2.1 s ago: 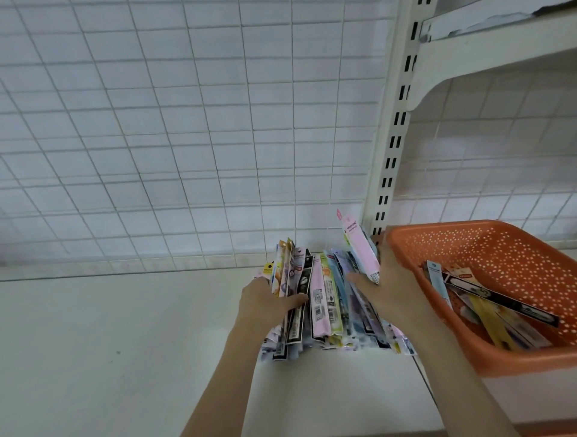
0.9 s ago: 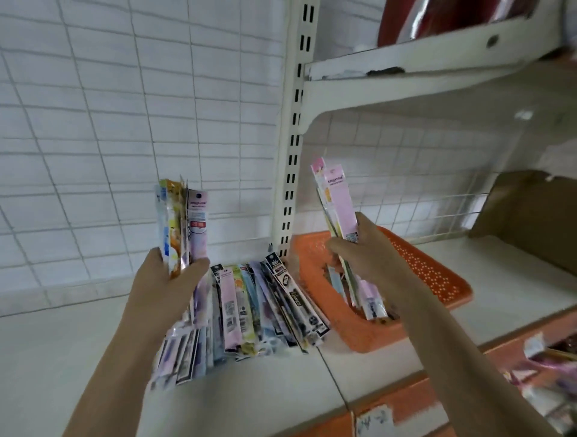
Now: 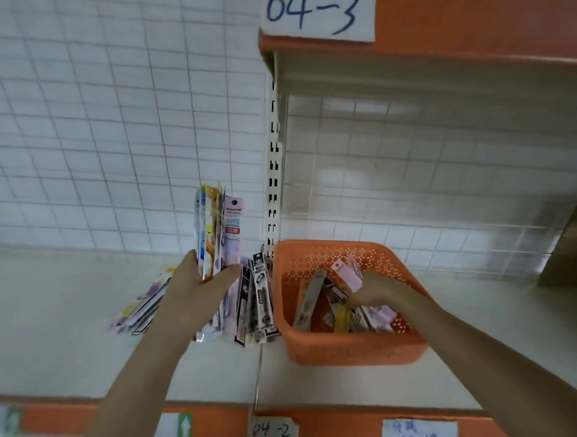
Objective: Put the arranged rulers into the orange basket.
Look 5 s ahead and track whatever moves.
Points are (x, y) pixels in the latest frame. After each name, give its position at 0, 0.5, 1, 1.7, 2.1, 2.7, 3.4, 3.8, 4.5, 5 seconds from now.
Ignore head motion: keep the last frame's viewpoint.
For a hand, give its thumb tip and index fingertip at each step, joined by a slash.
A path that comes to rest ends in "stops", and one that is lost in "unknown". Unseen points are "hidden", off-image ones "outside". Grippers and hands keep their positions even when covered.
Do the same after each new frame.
bunch of pink packaged rulers: (362, 293) (359, 301) (374, 305) (374, 305) (374, 305) hidden hidden hidden hidden hidden
bunch of yellow, blue and lilac packaged rulers: (217, 259) (259, 255) (298, 263) (320, 300) (315, 300) stops
bunch of purple and black packaged rulers: hidden hidden hidden hidden hidden (267, 293) (267, 293) (268, 292) (261, 286) (262, 273)
left hand: (234, 263)/(229, 255) (273, 260)/(266, 250) (309, 268)/(294, 255) (322, 297)/(309, 272) (332, 282)/(315, 271) (151, 296)/(149, 297) (54, 297)/(58, 289) (100, 289)/(103, 282) (112, 284)/(114, 278) (154, 279)/(140, 278)
right hand: (347, 307)/(362, 288) (356, 313)/(368, 269) (362, 277)/(381, 298) (414, 276)/(408, 272) (410, 271)/(407, 265) (278, 263)/(277, 260) (216, 282)/(236, 272) (230, 286)/(254, 270) (240, 287)/(253, 273) (240, 272)/(258, 260)

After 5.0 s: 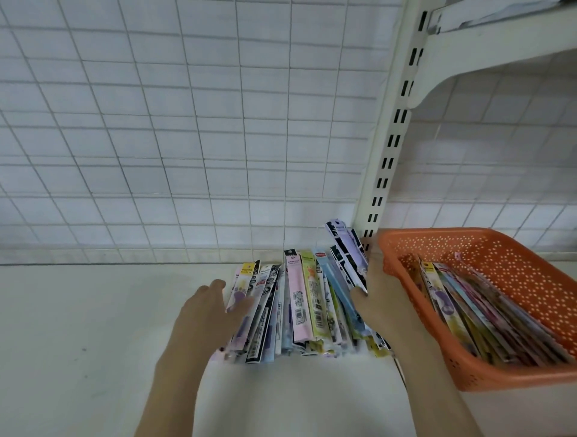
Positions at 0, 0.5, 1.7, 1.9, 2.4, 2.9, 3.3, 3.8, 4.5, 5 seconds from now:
bunch of purple and black packaged rulers: (357, 270) (356, 278) (335, 266) (336, 240) (473, 231) (467, 302) (484, 312) stops
bunch of white and lilac packaged rulers: (251, 311) (264, 311) (201, 284) (199, 272) (265, 269) (323, 289) (416, 266) (434, 288) (446, 301) (446, 301)
left hand: (250, 290)/(225, 287) (287, 312)/(261, 298) (208, 287)/(203, 275) (208, 275)/(202, 263) (286, 275)/(281, 260) (363, 292)/(343, 269) (453, 266)/(441, 251) (463, 279)/(430, 222) (406, 291)/(407, 302) (219, 318)/(211, 307)
right hand: (354, 278)/(368, 260) (356, 288)/(370, 263) (332, 284)/(347, 256) (334, 262)/(343, 235) (470, 250)/(469, 224) (456, 316)/(456, 277) (517, 273)/(506, 267) outside/(563, 275) (516, 277)/(500, 261) (352, 279)/(345, 269)

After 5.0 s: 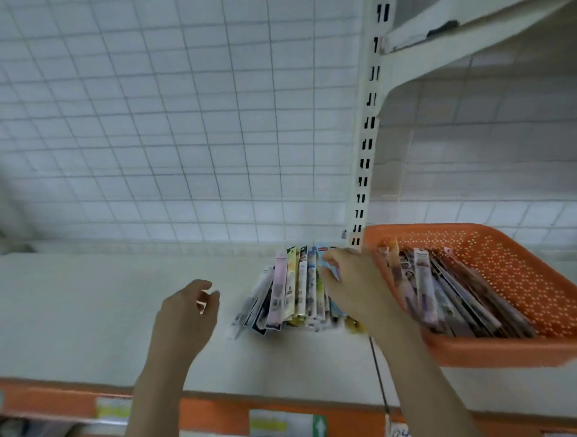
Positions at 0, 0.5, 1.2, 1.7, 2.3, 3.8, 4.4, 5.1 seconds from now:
bunch of yellow-green packaged rulers: (305, 287) (305, 287) (334, 286) (338, 274) (380, 237) (417, 236) (501, 262) (475, 290)
bunch of black and pink packaged rulers: (266, 297) (266, 297) (266, 297) (266, 297) (276, 293) (262, 277) (363, 238) (426, 229)
left hand: (214, 288)/(211, 281) (178, 282)/(178, 277) (205, 282)/(205, 275) (221, 280)/(218, 273) (320, 298)/(274, 256) (268, 283)/(259, 282) (373, 242)/(369, 242) (456, 229)/(435, 210)
right hand: (322, 260)/(320, 253) (277, 281)/(311, 253) (325, 286)/(340, 265) (325, 283)/(342, 249) (363, 244)/(376, 213) (401, 236)/(420, 203) (489, 267)/(503, 231) outside

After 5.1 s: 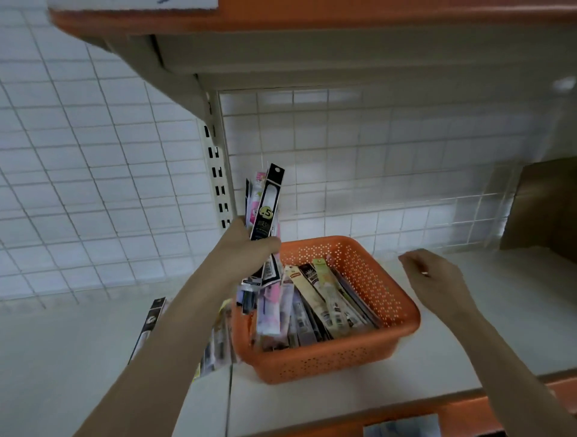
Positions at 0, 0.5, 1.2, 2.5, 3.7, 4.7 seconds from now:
bunch of black and pink packaged rulers: (262, 248) (275, 288) (281, 300) stops
bunch of yellow and black packaged rulers: (212, 342) (212, 342) (212, 342) (169, 334) (185, 330) (330, 277)
left hand: (279, 245)/(267, 229) (289, 286)/(256, 248) (259, 277)/(252, 255) (20, 364)/(21, 354) (56, 364)/(68, 350) (188, 345)/(188, 323)
right hand: (405, 258)/(398, 263) (412, 279)/(402, 277) (351, 275)/(343, 278) (124, 329)/(191, 297) (177, 337)/(194, 314) (313, 274)/(328, 259)

